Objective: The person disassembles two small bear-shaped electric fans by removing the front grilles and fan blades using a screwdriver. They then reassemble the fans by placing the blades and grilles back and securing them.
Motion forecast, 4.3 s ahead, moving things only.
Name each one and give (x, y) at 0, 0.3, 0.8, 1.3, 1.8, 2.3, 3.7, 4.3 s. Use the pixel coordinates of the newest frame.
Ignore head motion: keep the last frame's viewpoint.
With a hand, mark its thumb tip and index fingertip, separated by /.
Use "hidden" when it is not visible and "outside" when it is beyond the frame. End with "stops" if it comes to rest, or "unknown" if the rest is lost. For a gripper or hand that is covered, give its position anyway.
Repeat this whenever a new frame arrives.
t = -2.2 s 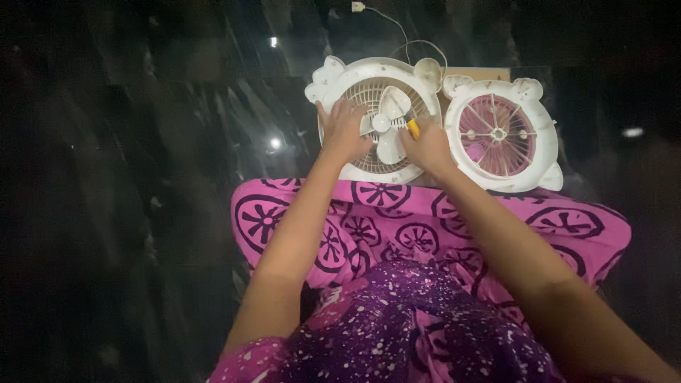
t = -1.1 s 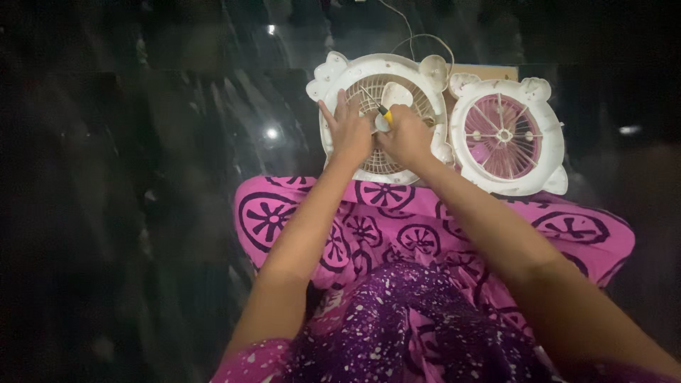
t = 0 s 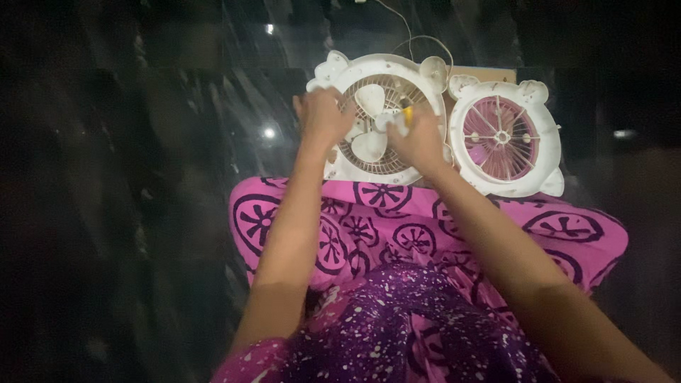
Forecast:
yellow-handled screwdriver: (406, 110) (383, 108) (373, 120) (386, 122) (385, 110) (378, 113) (427, 113) (505, 157)
white three-blade fan propeller: (383, 122) (370, 126) (348, 125) (343, 128) (364, 129) (365, 125) (419, 139) (419, 139)
left hand: (355, 103)/(342, 100) (331, 112)/(300, 88) (328, 119)/(313, 107) (330, 118)/(315, 107) (340, 117)/(306, 84) (365, 151)/(365, 112) (380, 155)/(359, 96) (307, 140)/(302, 139)
right hand: (389, 124)/(406, 113) (367, 128)/(387, 109) (378, 136)/(381, 118) (386, 130)/(390, 120) (374, 136)/(391, 116) (372, 136)/(383, 112) (410, 137)/(426, 114) (487, 154)/(484, 149)

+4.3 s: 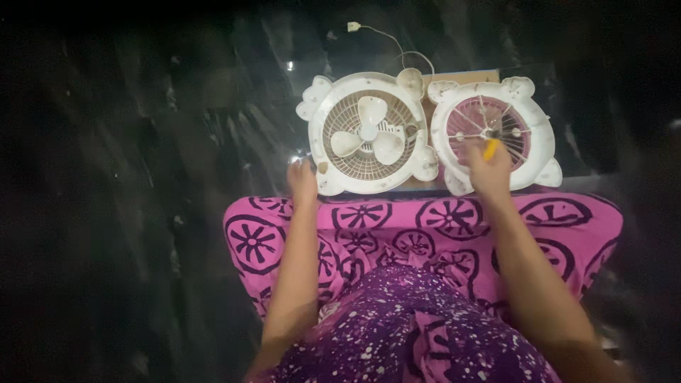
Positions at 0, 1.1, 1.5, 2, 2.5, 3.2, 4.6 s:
yellow-handled screwdriver: (491, 147) (425, 112) (423, 128) (426, 136) (429, 105) (449, 104) (673, 77)
white rear fan housing: (368, 132) (353, 123) (340, 107) (346, 104) (352, 111) (353, 127) (360, 126)
white fan front cover with pink grille: (490, 134) (490, 134) (490, 134) (490, 134) (490, 134) (490, 134) (533, 80)
left hand: (305, 158)/(302, 157) (291, 151)/(301, 143) (259, 113)/(276, 109) (262, 100)/(279, 98) (285, 135)/(299, 126) (290, 153)/(303, 147) (329, 139)/(307, 123)
right hand: (472, 147)/(470, 143) (407, 121)/(414, 122) (396, 134)/(403, 131) (401, 139)/(409, 138) (412, 118)/(416, 117) (434, 115)/(441, 117) (633, 84)/(653, 83)

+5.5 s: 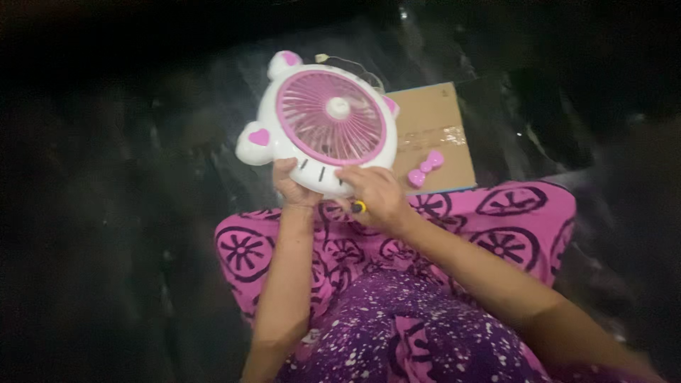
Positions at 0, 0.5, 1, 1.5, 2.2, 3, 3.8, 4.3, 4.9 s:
yellow-handled screwdriver: (359, 206) (392, 119) (379, 117) (377, 114) (373, 107) (368, 106) (373, 106) (369, 115) (368, 114)
white rear fan housing: (291, 160) (238, 172) stops
white fan front cover with pink grille: (331, 117) (338, 129) (335, 132) (328, 125) (336, 129) (336, 130) (337, 131) (343, 134) (343, 134)
small white round grille cap: (338, 107) (355, 124) (359, 127) (352, 119) (359, 123) (360, 122) (362, 122) (365, 129) (364, 129)
left hand: (291, 160)/(296, 131) (310, 171)/(317, 143) (316, 175)/(327, 143) (313, 172)/(326, 144) (321, 173)/(325, 143) (315, 172)/(327, 142) (316, 169)/(321, 138) (316, 169)/(324, 142) (315, 167)/(322, 143)
right hand: (338, 200)/(342, 175) (366, 138)/(373, 124) (358, 137)/(359, 116) (354, 124)/(372, 125) (350, 125)/(372, 113) (348, 124)/(371, 111) (349, 130)/(370, 115) (365, 143)/(355, 118) (365, 143)/(358, 115)

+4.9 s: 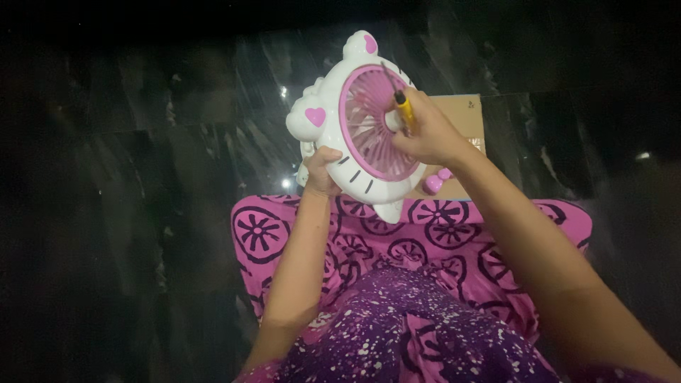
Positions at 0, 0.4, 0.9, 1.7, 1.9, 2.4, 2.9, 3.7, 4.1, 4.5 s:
yellow-handled screwdriver: (403, 105) (408, 99) (409, 100) (411, 98) (406, 102) (412, 97) (402, 105) (402, 100) (408, 97) (472, 88)
white fan front cover with pink grille: (375, 122) (376, 122) (376, 122) (376, 120) (379, 123) (385, 123) (389, 123) (384, 123) (383, 121) (364, 116)
left hand: (335, 153)/(343, 128) (338, 154)/(344, 128) (339, 158)/(348, 127) (337, 154)/(344, 124) (331, 152)/(346, 126) (333, 136)/(351, 117) (360, 137)/(358, 120) (358, 137)/(353, 122) (353, 135)/(349, 120) (331, 134)/(331, 123)
right hand: (395, 135)/(392, 105) (390, 126)/(402, 105) (384, 121)/(407, 107) (387, 125)/(404, 102) (392, 133)/(402, 101) (395, 129)/(409, 99) (394, 130)/(396, 100) (390, 123)/(405, 103) (390, 128)/(407, 102) (443, 95)/(451, 97)

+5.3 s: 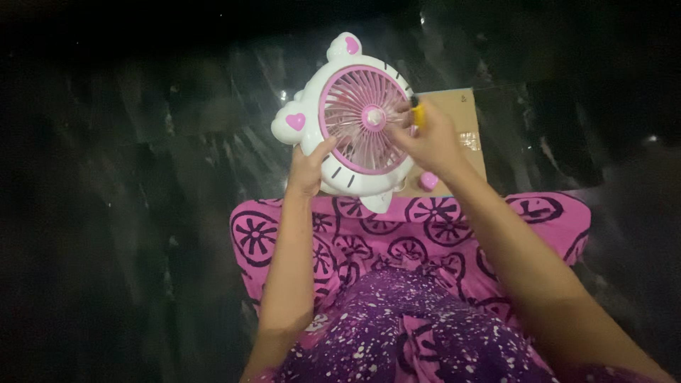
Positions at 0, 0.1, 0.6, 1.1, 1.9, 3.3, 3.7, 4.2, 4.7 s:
yellow-handled screwdriver: (417, 111) (403, 108) (403, 106) (403, 113) (416, 107) (410, 100) (425, 99) (416, 105) (398, 120)
white fan front cover with pink grille: (365, 120) (368, 120) (370, 121) (372, 117) (374, 115) stops
left hand: (333, 141)/(331, 124) (338, 142)/(336, 124) (333, 135)/(334, 123) (334, 132)/(338, 121) (334, 138)/(336, 126) (347, 135)/(337, 116) (341, 136)/(343, 123) stops
right hand: (393, 132)/(401, 114) (375, 127)/(390, 109) (378, 123)/(391, 111) (379, 129)/(388, 111) (394, 114)/(400, 120) (393, 108)/(394, 120) (401, 111)/(403, 105) (403, 107)/(410, 106) (387, 123)/(392, 110)

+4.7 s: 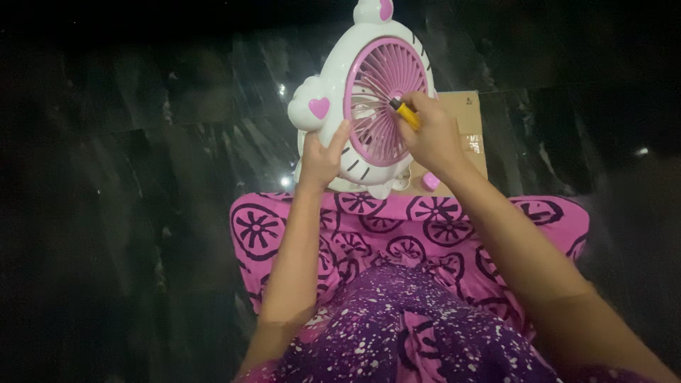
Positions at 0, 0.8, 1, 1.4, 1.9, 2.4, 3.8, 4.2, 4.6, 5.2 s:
yellow-handled screwdriver: (404, 112) (450, 142) (452, 141) (446, 124) (430, 116) (425, 104) (419, 106) (443, 90) (435, 108) (435, 111)
left hand: (345, 127)/(344, 115) (311, 124)/(331, 113) (318, 126)/(327, 111) (333, 134)/(326, 112) (344, 136)/(338, 114) (342, 130)/(334, 108) (337, 130)/(340, 116) (325, 128)/(335, 113) (319, 127)/(332, 110) (340, 139)/(327, 114)
right hand: (393, 114)/(399, 101) (452, 151)/(447, 134) (445, 147)/(444, 127) (450, 137)/(469, 137) (439, 129)/(452, 117) (428, 101)/(463, 98) (428, 113)/(445, 106) (433, 116)/(472, 91) (440, 117)/(438, 104) (438, 110)/(458, 134)

